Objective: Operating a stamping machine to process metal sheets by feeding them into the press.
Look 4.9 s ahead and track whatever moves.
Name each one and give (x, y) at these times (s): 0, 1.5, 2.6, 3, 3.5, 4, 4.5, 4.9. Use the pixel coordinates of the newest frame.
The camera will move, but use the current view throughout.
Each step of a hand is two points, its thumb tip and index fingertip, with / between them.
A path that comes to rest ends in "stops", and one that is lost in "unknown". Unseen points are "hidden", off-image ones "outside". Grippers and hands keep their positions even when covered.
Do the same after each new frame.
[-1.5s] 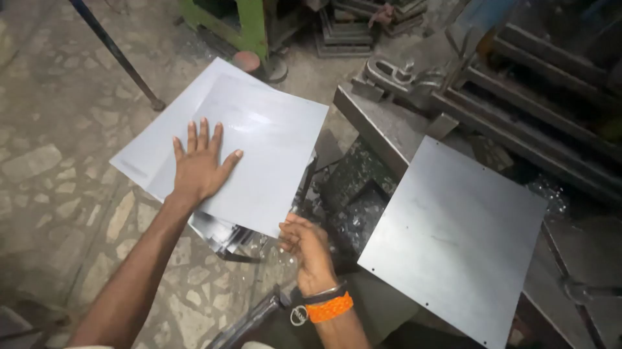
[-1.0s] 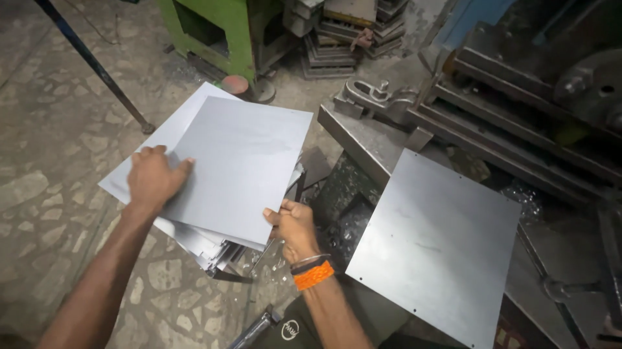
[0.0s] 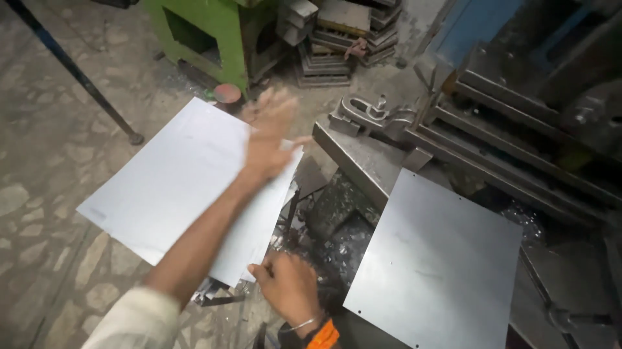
grey metal sheet: (222, 192) (220, 197) (219, 194) (221, 196) (244, 239) (229, 224) (240, 210) (242, 217)
left hand: (313, 139)/(298, 99) (288, 132)/(286, 124) (283, 128)/(272, 110) (270, 128)/(268, 113) (275, 212)/(267, 173) (195, 142)/(192, 153) (198, 136)/(188, 154) (205, 138)/(198, 154)
right hand: (253, 269)/(263, 280) (235, 226)/(256, 198) (238, 238)/(257, 209) (211, 241)/(234, 205) (294, 220)/(306, 215) (282, 233)/(288, 220) (344, 188)/(336, 182) (346, 190)/(339, 183)

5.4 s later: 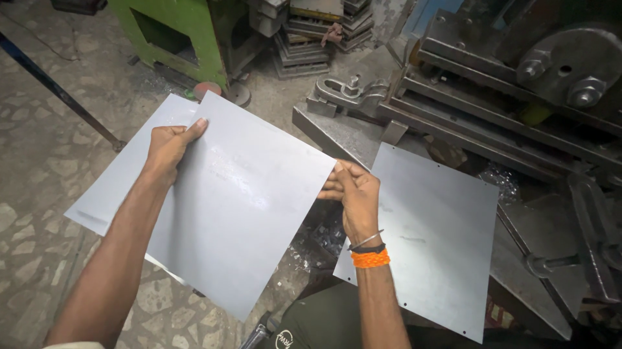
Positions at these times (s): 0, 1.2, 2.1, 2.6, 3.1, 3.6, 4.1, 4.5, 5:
grey metal sheet: (241, 199) (239, 185) (228, 228) (338, 209) (456, 193) (454, 185) (453, 188) (447, 189) (444, 192)
left hand: (201, 127)/(198, 141) (193, 111)/(190, 124) (252, 204)/(215, 180) (280, 178)/(275, 186) (421, 171)/(416, 164) (435, 164)/(425, 157) (425, 161)/(417, 152) (420, 162)/(413, 150) (390, 160)/(388, 154)
right hand: (338, 167)/(332, 161) (334, 155)/(332, 146) (262, 231)/(282, 225) (427, 231)/(435, 212) (523, 244)/(532, 228) (537, 223)/(526, 219) (546, 221)/(537, 216) (539, 222)/(528, 219) (530, 224)/(519, 216)

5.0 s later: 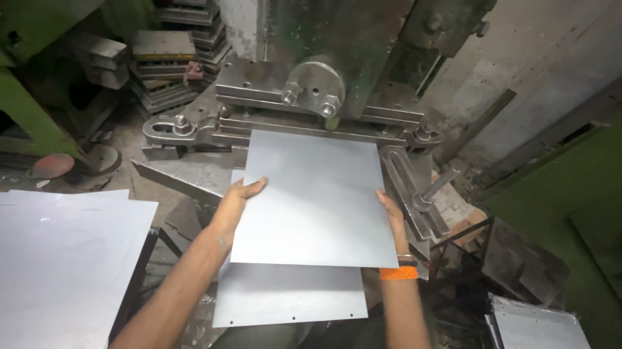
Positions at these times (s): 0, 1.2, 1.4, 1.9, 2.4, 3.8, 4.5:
grey metal sheet: (315, 196) (318, 201) (320, 197) (317, 194) (316, 197) (284, 299) (284, 299)
grey metal sheet: (73, 271) (73, 271) (73, 271) (73, 271) (73, 271) (53, 287) (297, 209)
left hand: (248, 188)/(251, 182) (269, 187)/(266, 176) (273, 184)/(266, 173) (274, 182)/(264, 173) (270, 182)/(264, 175) (100, 212)/(81, 217) (252, 200)/(250, 183)
right hand: (380, 197)/(374, 193) (385, 209)/(380, 201) (384, 216)/(382, 199) (387, 220)/(376, 204) (390, 214)/(379, 202) (123, 288)/(135, 274) (366, 216)/(375, 208)

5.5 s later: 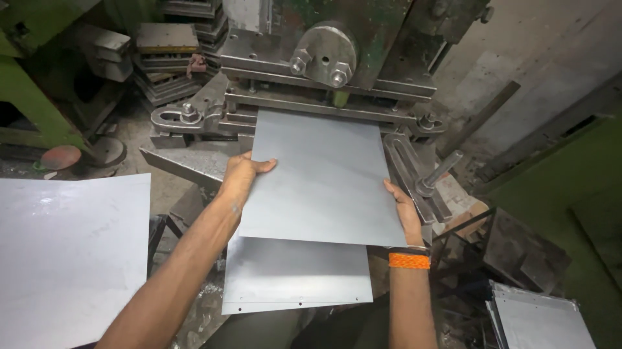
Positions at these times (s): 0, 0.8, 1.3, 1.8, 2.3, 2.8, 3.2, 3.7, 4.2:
grey metal sheet: (320, 176) (319, 183) (293, 265) (301, 197) (318, 184) (318, 180) (319, 182) (322, 180) (324, 180)
left hand: (273, 167)/(269, 155) (262, 170)/(259, 165) (241, 228)/(261, 224) (244, 186)/(253, 184) (267, 163)/(261, 156) (267, 157)/(262, 147) (267, 164)/(262, 156) (273, 161)/(265, 153) (274, 163)/(268, 155)
right hand: (393, 183)/(388, 181) (386, 179)/(383, 179) (299, 211)/(291, 166) (371, 215)/(366, 211) (383, 194)/(379, 183) (385, 193)/(384, 177) (389, 198)/(381, 185) (384, 201)/(384, 184) (386, 200)/(386, 181)

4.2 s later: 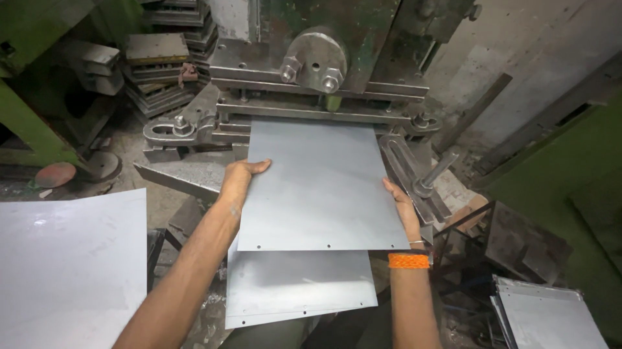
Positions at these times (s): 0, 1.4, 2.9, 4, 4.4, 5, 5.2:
grey metal sheet: (318, 183) (315, 188) (285, 265) stops
grey metal sheet: (68, 273) (68, 273) (165, 253) (310, 175) (308, 177) (308, 180) (295, 199)
left hand: (267, 168)/(261, 160) (272, 168)/(265, 162) (125, 241)/(95, 236) (261, 174)/(255, 158) (260, 174)/(254, 160) (250, 173)/(252, 170) (208, 191)/(245, 188)
right hand: (381, 201)/(381, 182) (385, 196)/(382, 182) (238, 238)/(247, 228) (375, 197)/(373, 180) (377, 188)/(374, 177) (380, 179)/(375, 176) (357, 204)/(361, 196)

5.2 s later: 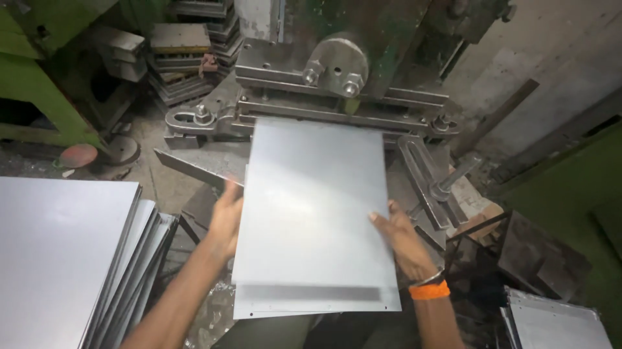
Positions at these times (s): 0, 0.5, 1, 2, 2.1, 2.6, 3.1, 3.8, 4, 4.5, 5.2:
grey metal sheet: (317, 202) (293, 255) (320, 185) (326, 180) (326, 182) (326, 183) (291, 240) stops
grey metal sheet: (53, 257) (53, 257) (53, 257) (53, 257) (53, 257) (53, 257) (53, 257) (84, 259) (101, 255) (255, 235) (333, 177)
left hand: (230, 184)/(266, 184) (243, 239)/(247, 226) (270, 176)/(268, 169) (280, 169)/(273, 155) (280, 170)/(273, 155) (281, 168)/(277, 157) (222, 189)/(204, 169) (153, 250)/(126, 221) (135, 240)/(132, 220) (184, 247)/(185, 211) (287, 170)/(280, 153)
right hand: (379, 212)/(383, 204) (289, 220)/(297, 174) (384, 196)/(385, 185) (394, 186)/(389, 178) (390, 192)/(384, 180) (395, 185)/(394, 179) (347, 211)/(357, 195) (150, 258)/(146, 257) (151, 256)/(163, 253) (327, 223)/(328, 213) (393, 195)/(392, 181)

